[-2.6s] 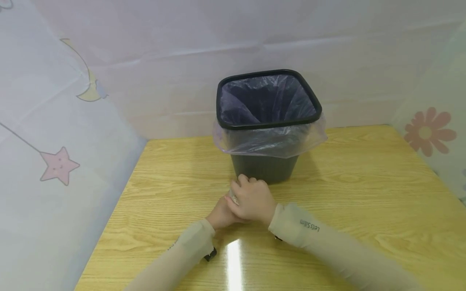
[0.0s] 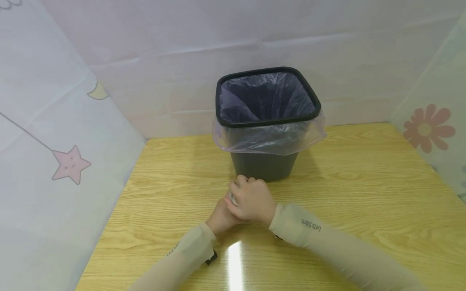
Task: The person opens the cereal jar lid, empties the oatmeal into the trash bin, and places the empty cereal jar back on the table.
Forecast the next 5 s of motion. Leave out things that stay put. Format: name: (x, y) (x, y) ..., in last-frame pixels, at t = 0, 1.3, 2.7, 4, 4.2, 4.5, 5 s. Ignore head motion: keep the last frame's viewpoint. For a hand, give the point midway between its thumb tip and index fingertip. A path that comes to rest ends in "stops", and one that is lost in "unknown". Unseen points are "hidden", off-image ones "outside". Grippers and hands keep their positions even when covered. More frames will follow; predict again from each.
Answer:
clear round jar lid: (242, 195) (241, 194) (267, 190) (278, 196) (278, 196) (278, 198) (279, 202)
right hand: (236, 196) (238, 202) (262, 189) (273, 199) (274, 200) (275, 202) (274, 205)

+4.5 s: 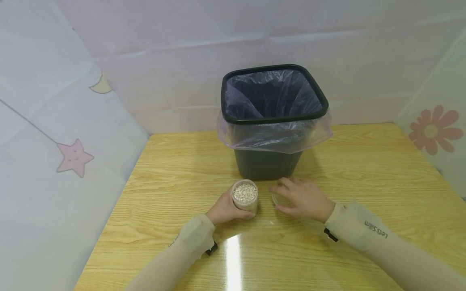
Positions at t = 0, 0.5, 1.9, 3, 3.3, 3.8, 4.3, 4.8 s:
clear round jar lid: (282, 196) (283, 200) (284, 211) stops
right hand: (278, 200) (278, 203) (278, 217) (279, 212) (281, 205) (286, 193) (291, 187) (315, 158)

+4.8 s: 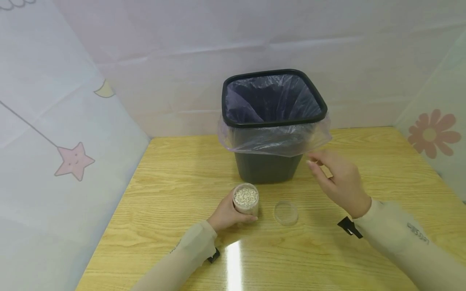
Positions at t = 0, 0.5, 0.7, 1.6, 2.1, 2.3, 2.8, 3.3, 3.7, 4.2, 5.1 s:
clear jar of oatmeal: (246, 200) (246, 200) (246, 200) (246, 200) (247, 200) (246, 200) (246, 200) (247, 200) (247, 200) (242, 198) (222, 185)
left hand: (258, 202) (257, 202) (257, 202) (257, 202) (257, 201) (257, 202) (257, 202) (257, 202) (257, 202) (253, 199) (233, 187)
right hand: (315, 160) (326, 132) (328, 126) (328, 94) (324, 87) (324, 85) (321, 83) stops

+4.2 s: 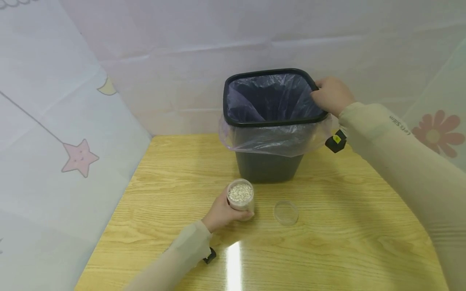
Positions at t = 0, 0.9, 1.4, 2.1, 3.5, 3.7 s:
clear jar of oatmeal: (241, 196) (221, 183) (211, 177) (203, 160) (198, 131) (198, 129)
left hand: (252, 198) (233, 186) (223, 178) (215, 158) (208, 128) (208, 125)

